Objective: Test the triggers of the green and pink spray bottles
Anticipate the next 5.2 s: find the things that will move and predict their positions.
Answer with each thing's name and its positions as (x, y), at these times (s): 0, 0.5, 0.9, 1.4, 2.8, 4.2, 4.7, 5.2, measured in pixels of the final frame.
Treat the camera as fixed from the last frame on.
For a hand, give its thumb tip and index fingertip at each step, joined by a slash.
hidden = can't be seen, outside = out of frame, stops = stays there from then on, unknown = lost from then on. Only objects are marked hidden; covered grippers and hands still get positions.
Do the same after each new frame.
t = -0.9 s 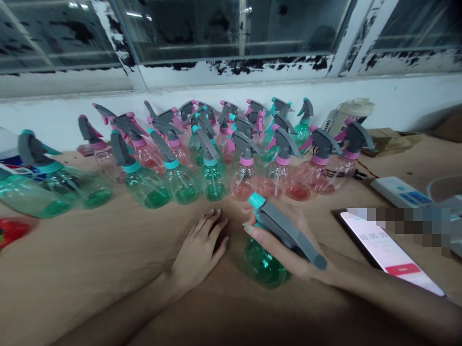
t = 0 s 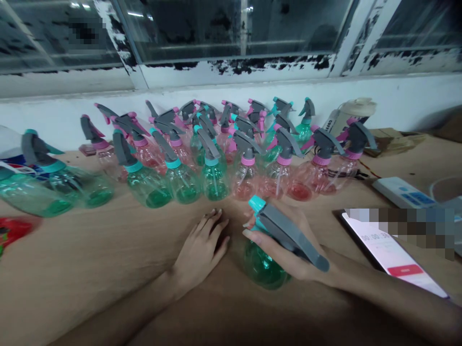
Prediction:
green spray bottle with grey and teal trigger head: (271, 248) (268, 250) (268, 252) (269, 253) (266, 254) (219, 270) (158, 234) (121, 211)
left hand: (226, 238)/(229, 223) (226, 238)/(228, 223) (226, 238)/(229, 224) (226, 238)/(229, 224) (226, 238)/(228, 224) (241, 318)/(218, 250) unknown
right hand: (250, 236)/(250, 230) (248, 243)/(243, 223) (251, 243)/(243, 228) (249, 245)/(242, 227) (251, 243)/(249, 220) (195, 274)/(218, 218) (87, 337)/(123, 227) (121, 193)/(144, 170)

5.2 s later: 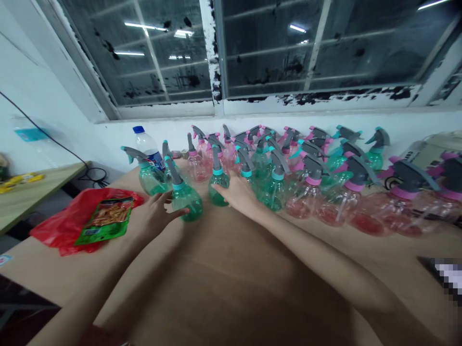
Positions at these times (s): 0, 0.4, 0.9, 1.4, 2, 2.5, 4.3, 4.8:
green spray bottle with grey and teal trigger head: (209, 197) (191, 185) (197, 178) (199, 173) stops
green spray bottle with grey and teal trigger head: (219, 182) (218, 185) (232, 232) (296, 254) (361, 280) (364, 273) (381, 261) (382, 261)
right hand: (214, 184)/(225, 170) (209, 184)/(221, 179) (221, 242)/(235, 224) (297, 274)/(293, 234) (362, 273)/(361, 231) unknown

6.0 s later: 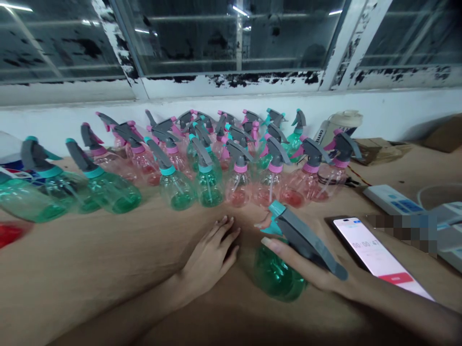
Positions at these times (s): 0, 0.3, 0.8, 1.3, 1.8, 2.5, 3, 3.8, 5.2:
green spray bottle with grey and teal trigger head: (286, 258) (286, 259) (285, 255) (288, 259) (285, 256) (288, 260) (286, 259) (273, 268) (134, 201)
left hand: (235, 247)/(240, 231) (235, 247)/(240, 230) (235, 247)/(240, 231) (236, 248)/(240, 233) (235, 247)/(240, 231) (236, 248)/(240, 230) (237, 247)/(240, 231) (257, 305)/(250, 252) (139, 213)/(121, 200)
right hand: (269, 243)/(265, 234) (272, 243)/(264, 232) (270, 242)/(260, 220) (270, 240)/(268, 239) (270, 242)/(261, 224) (274, 239)/(272, 238) (272, 244)/(258, 215) (256, 257)/(249, 225) (164, 186)/(177, 173)

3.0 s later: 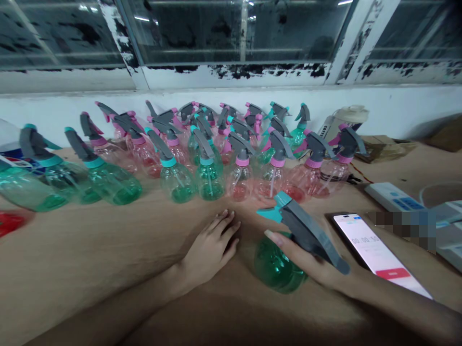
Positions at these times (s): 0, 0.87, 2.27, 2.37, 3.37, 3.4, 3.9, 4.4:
green spray bottle with grey and teal trigger head: (286, 251) (273, 259) (134, 193) (137, 191) (141, 177) stops
green spray bottle with grey and teal trigger head: (175, 175) (175, 175) (167, 181) (168, 180) (186, 239) (189, 243) (245, 253) (274, 247)
left hand: (236, 240)/(239, 224) (255, 295)/(249, 245) (139, 205)/(121, 192) (140, 201)/(122, 188) (146, 202)/(127, 180) (146, 206)/(132, 184) (247, 287)/(233, 227) (284, 296)/(259, 226)
right hand: (272, 236)/(259, 208) (256, 248)/(250, 217) (164, 178)/(178, 166) (158, 176)/(175, 166) (176, 246)/(194, 215) (181, 249)/(197, 216) (233, 262)/(244, 223) (259, 224)/(268, 208)

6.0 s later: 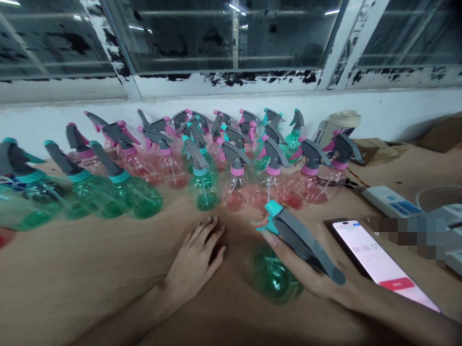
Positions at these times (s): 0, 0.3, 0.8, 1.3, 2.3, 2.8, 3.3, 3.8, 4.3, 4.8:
right hand: (270, 240)/(266, 235) (269, 238)/(264, 233) (269, 236)/(274, 242) (273, 235)/(272, 235) (276, 233)/(271, 233) (272, 234)/(274, 237) unknown

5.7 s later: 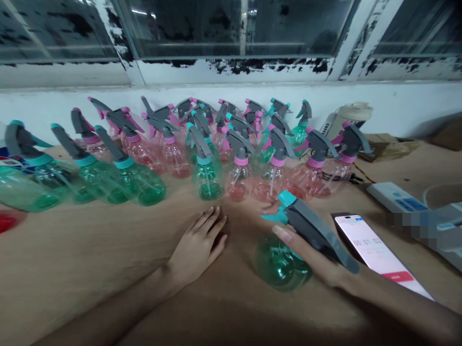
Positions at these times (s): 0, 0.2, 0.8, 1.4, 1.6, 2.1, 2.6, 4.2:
green spray bottle with grey and teal trigger head: (289, 250) (286, 249) (288, 253) (285, 252) (285, 252) (286, 256) (286, 259) (168, 188)
left hand: (224, 236)/(227, 219) (224, 236)/(227, 220) (224, 236)/(227, 219) (224, 236)/(227, 220) (224, 236)/(226, 220) (225, 236)/(226, 219) (241, 278)/(244, 242) (175, 207)/(157, 191)
right hand: (280, 230)/(272, 229) (275, 230)/(270, 230) (276, 233)/(269, 229) (274, 238)/(260, 211) (273, 239)/(264, 217) unknown

